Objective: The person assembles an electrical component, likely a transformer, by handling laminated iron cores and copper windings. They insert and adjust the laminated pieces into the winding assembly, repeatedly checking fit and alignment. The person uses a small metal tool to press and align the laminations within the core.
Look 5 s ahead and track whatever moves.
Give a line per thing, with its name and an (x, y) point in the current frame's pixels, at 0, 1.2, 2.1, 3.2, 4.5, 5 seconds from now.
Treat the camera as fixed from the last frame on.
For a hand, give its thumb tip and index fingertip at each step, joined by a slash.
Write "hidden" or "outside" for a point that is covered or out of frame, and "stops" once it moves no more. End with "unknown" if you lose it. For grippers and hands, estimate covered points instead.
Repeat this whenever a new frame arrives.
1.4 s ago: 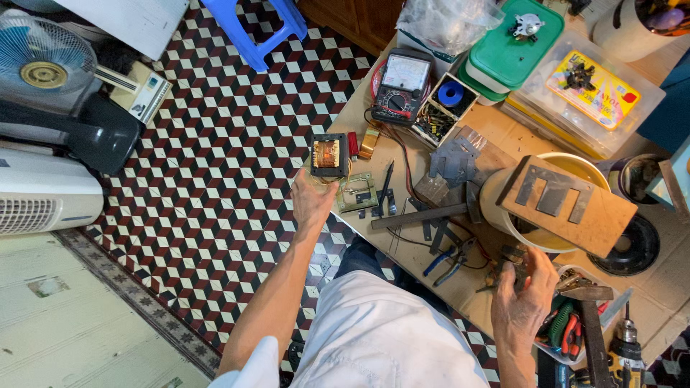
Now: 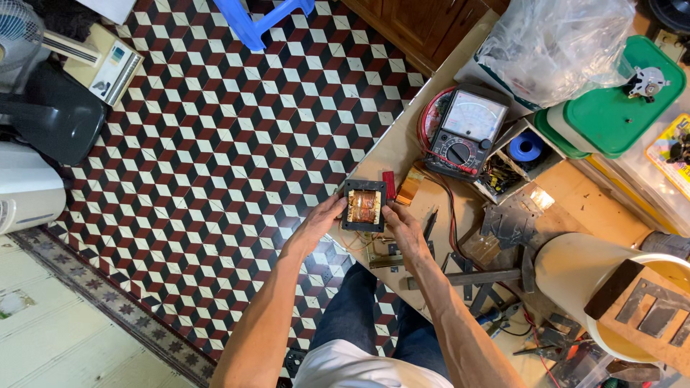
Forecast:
copper-wound transformer with iron core: (364, 206) (364, 199) outside outside outside outside
E-shaped steel lamination: (659, 313) (659, 313) (659, 313) (659, 313) (659, 289) outside
left hand: (345, 198)/(350, 191) (344, 189)/(347, 188) outside outside (642, 253)/(615, 243) outside
right hand: (386, 207)/(388, 203) (387, 203)/(379, 200) outside outside outside outside

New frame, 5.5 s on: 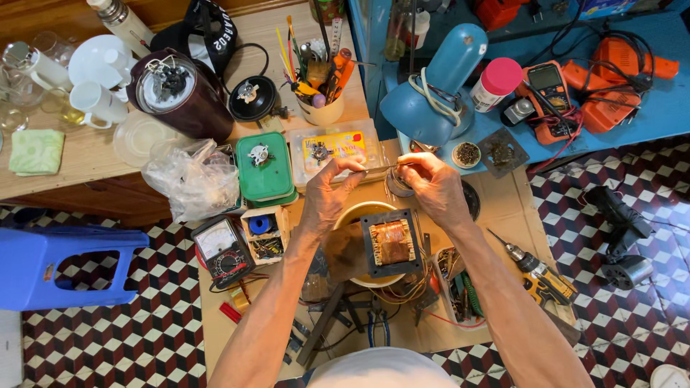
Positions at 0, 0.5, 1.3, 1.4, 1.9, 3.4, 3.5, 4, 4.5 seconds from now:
E-shaped steel lamination: (378, 170) (393, 165) (394, 169) (394, 169) (395, 168) (381, 181) (382, 181) (393, 165) (387, 176)
left hand: (364, 176)/(361, 170) (388, 173)/(387, 164) (391, 175)/(389, 166) (389, 176)/(388, 167) (390, 177)/(389, 167) (383, 163)/(388, 164) (383, 162)/(389, 161) (386, 170)/(387, 159) (388, 169)/(389, 164)
right hand: (403, 169)/(401, 159) (404, 169)/(402, 160) (400, 175)/(402, 163) (401, 175)/(403, 165) (401, 173)/(405, 164) (400, 154)/(393, 157) (399, 155)/(392, 158) (402, 165)/(400, 151) (400, 162)/(395, 165)

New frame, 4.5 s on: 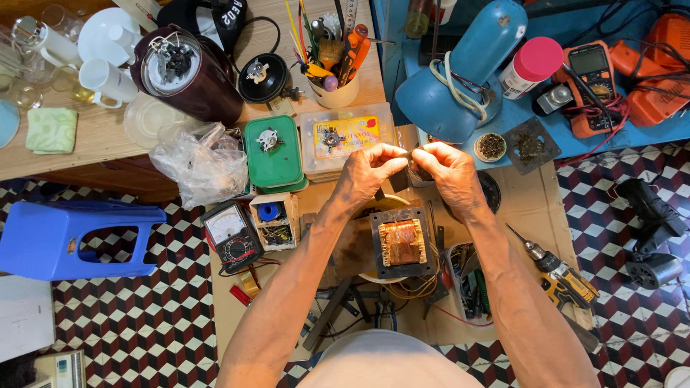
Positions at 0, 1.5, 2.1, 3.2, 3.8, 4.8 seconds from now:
copper-wound transformer with iron core: (401, 242) (385, 239) (387, 237) (407, 229) stops
E-shaped steel lamination: (403, 168) (332, 246) (428, 272) (434, 229) stops
left hand: (405, 162)/(406, 155) (311, 243)/(312, 237) (412, 286)/(405, 270) (418, 254)/(412, 201) stops
right hand: (418, 155)/(413, 157) (409, 253)/(428, 210) (442, 296)/(445, 280) (453, 218)/(444, 211) (448, 218)/(440, 213) (436, 224)/(439, 209)

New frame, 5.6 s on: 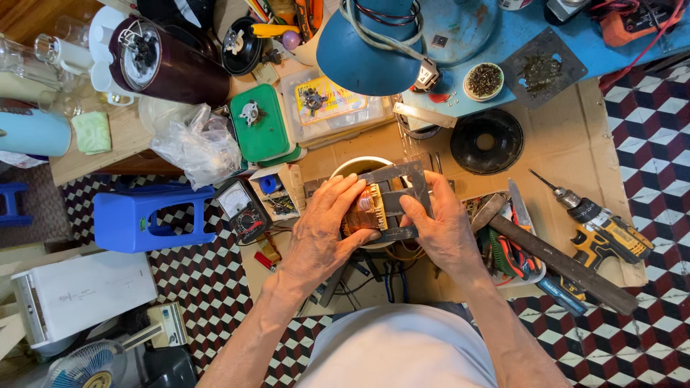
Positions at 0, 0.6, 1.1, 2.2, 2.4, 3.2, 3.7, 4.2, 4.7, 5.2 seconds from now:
E-shaped steel lamination: hidden hidden hidden (428, 262) (428, 262) (428, 262) (431, 264) (434, 266) (404, 299) (294, 360)
left hand: (372, 239)/(361, 181) (371, 237)/(361, 181) (372, 240)/(361, 182) (345, 261)/(316, 173) (339, 263)/(314, 169) (344, 260)/(313, 180) (296, 288)/(280, 267) (318, 300)/(307, 278) (342, 297)/(356, 292) (333, 318)/(362, 317)
right hand: (403, 200)/(409, 178) (401, 199)/(410, 185) (395, 202)/(406, 183) (380, 216)/(389, 193) (336, 229)/(372, 196) (520, 260)/(518, 256) (450, 245)/(475, 222) (446, 240)/(466, 224) (465, 287)/(470, 279) (391, 325)/(393, 308)

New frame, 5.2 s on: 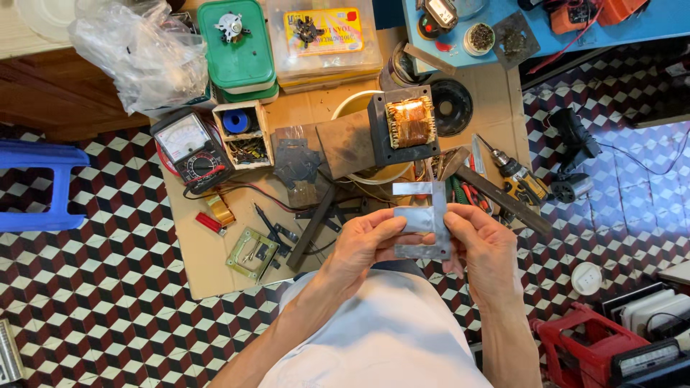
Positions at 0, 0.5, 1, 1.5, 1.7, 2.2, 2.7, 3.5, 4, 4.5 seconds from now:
copper-wound transformer with iron core: (405, 125) (405, 125) (405, 125) (405, 125) (405, 125) (405, 125) (405, 125) (405, 125) (405, 125) (426, 127)
E-shaped steel lamination: (422, 220) (382, 222) (363, 231) (349, 226) (347, 223) (344, 218) (341, 216) (362, 224) (351, 210) (361, 142)
left hand: (399, 215)/(420, 216) (360, 215)/(376, 210) (342, 220)/(358, 211) (349, 244)/(355, 237) (340, 238)/(352, 237) (327, 232)/(345, 232) (338, 234)/(339, 220) (310, 230)/(306, 204) (338, 195)/(347, 186) (363, 141)/(364, 129)
right hand: (452, 214)/(441, 207) (414, 203)/(402, 201) (390, 197)/(383, 193) (382, 200)/(378, 194) (382, 200)/(378, 192) (383, 198)/(379, 193) (379, 197)/(375, 189) (396, 185)/(385, 178) (453, 159)/(442, 147) (430, 127)/(458, 102)

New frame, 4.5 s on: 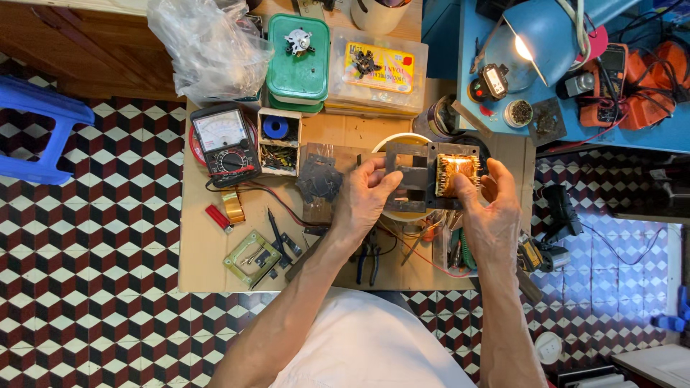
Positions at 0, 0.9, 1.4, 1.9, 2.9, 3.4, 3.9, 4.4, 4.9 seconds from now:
E-shaped steel lamination: (410, 177) (417, 173) (419, 173) (420, 172) (421, 171) (387, 190) (503, 274) (509, 209) (473, 243)
left hand: (398, 174)/(399, 163) (410, 173)/(408, 166) (409, 173)/(407, 167) (412, 173)/(411, 166) (413, 168)/(412, 165) (368, 191)/(377, 186) (417, 237)/(406, 177) (419, 231)/(420, 144) (429, 225)/(413, 140)
right hand: (464, 178)/(491, 162) (465, 182)/(474, 168) (463, 180)/(478, 165) (463, 179)/(475, 165) (457, 179)/(482, 164) (519, 214)/(508, 199) (514, 266)/(500, 260) (512, 214)/(519, 205) (477, 243)/(485, 242)

